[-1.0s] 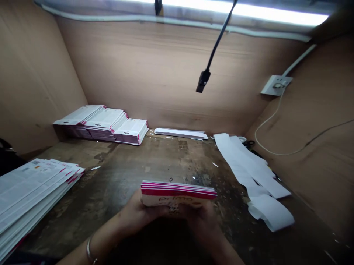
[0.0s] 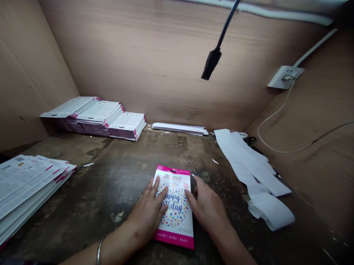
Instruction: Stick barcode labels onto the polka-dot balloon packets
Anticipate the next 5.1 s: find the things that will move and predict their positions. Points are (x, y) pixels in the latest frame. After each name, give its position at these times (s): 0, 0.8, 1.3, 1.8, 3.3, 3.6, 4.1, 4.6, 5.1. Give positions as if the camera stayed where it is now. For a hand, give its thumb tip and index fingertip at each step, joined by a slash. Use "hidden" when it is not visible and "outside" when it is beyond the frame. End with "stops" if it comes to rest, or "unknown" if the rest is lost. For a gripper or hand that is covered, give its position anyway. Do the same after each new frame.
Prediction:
stack of pink polka-dot balloon packets: (173, 207) (172, 182) (172, 182) (172, 182) (172, 182) (172, 182) (172, 182) (167, 201) (171, 201)
white paper strip: (180, 127) (183, 125) (184, 125) (196, 127) (172, 196) (169, 194) (194, 201) (194, 201) (210, 197)
left hand: (166, 205)/(168, 188) (172, 129)/(171, 126) (169, 125)/(168, 123) (179, 131)/(178, 132) (162, 229)/(167, 219) (162, 226)/(165, 215) (160, 226)/(166, 216) (157, 186)/(155, 176) (172, 191)/(166, 183)
right hand: (187, 188)/(189, 177) (168, 185)/(164, 182) unknown

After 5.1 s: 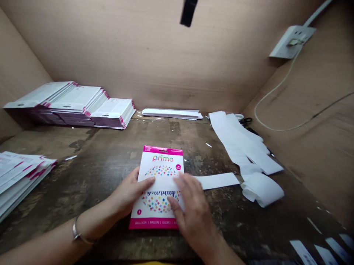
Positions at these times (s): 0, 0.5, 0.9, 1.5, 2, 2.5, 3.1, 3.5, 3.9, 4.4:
stack of pink polka-dot balloon packets: (159, 188) (158, 197) (157, 200) (151, 193) (159, 197) (174, 185) (164, 193) (164, 197) (161, 194) (161, 194)
white paper strip: (196, 183) (179, 198) (177, 192) (166, 180) (161, 193) (173, 182) (160, 186) (162, 189) (159, 189) (154, 189)
left hand: (159, 179)/(155, 170) (155, 187)/(149, 174) (154, 187)/(148, 173) (150, 183)/(140, 169) (151, 188)/(144, 171) (134, 179)/(150, 181) (136, 183)/(140, 185) (146, 194)/(150, 193) (145, 192)/(149, 190) (145, 191)/(147, 188)
right hand: (175, 195)/(174, 177) (190, 190)/(201, 202) (188, 182)/(195, 192) (159, 207)/(167, 180) (177, 189)/(169, 181) (186, 186)/(178, 177) (170, 190)/(169, 182) (168, 189)/(167, 186) (165, 218)/(160, 194) (147, 221)/(141, 195)

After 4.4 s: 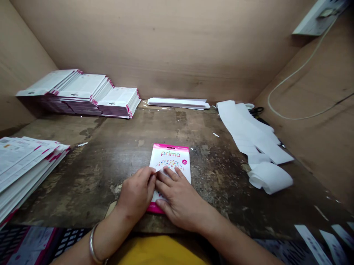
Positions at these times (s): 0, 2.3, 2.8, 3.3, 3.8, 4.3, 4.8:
white barcode label: (310, 244) (310, 244) (323, 252) (220, 189) (167, 169) (174, 170) (169, 175)
right hand: (157, 201)/(151, 178) outside outside (222, 194)/(222, 195) (171, 162)/(173, 160) (176, 166)/(179, 168) (171, 171)/(175, 174)

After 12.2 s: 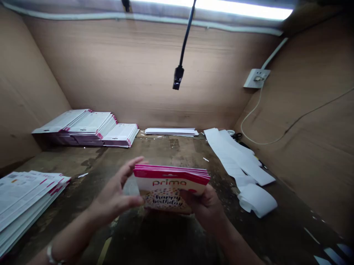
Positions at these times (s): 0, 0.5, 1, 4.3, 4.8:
stack of pink polka-dot balloon packets: (170, 191) (170, 196) (163, 205) (162, 186) (162, 186)
white paper strip: hidden hidden (167, 131) (177, 129) (185, 125)
left hand: (150, 198)/(146, 159) (162, 197)/(165, 187) (155, 192)/(147, 175) (162, 131)/(161, 130) (171, 136)/(170, 137)
right hand: (179, 193)/(172, 182) (170, 199)/(167, 189) (177, 184)/(183, 168) unknown

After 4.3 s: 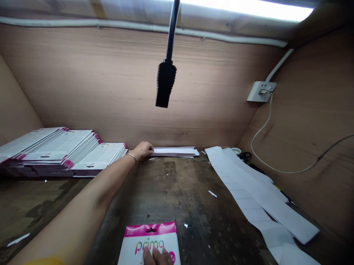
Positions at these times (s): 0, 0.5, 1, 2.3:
stack of pink polka-dot balloon packets: (149, 252) (149, 252) (149, 252) outside
white paper strip: (173, 150) (182, 151) hidden outside
left hand: (155, 153)/(154, 151) (164, 166)/(163, 166) outside outside

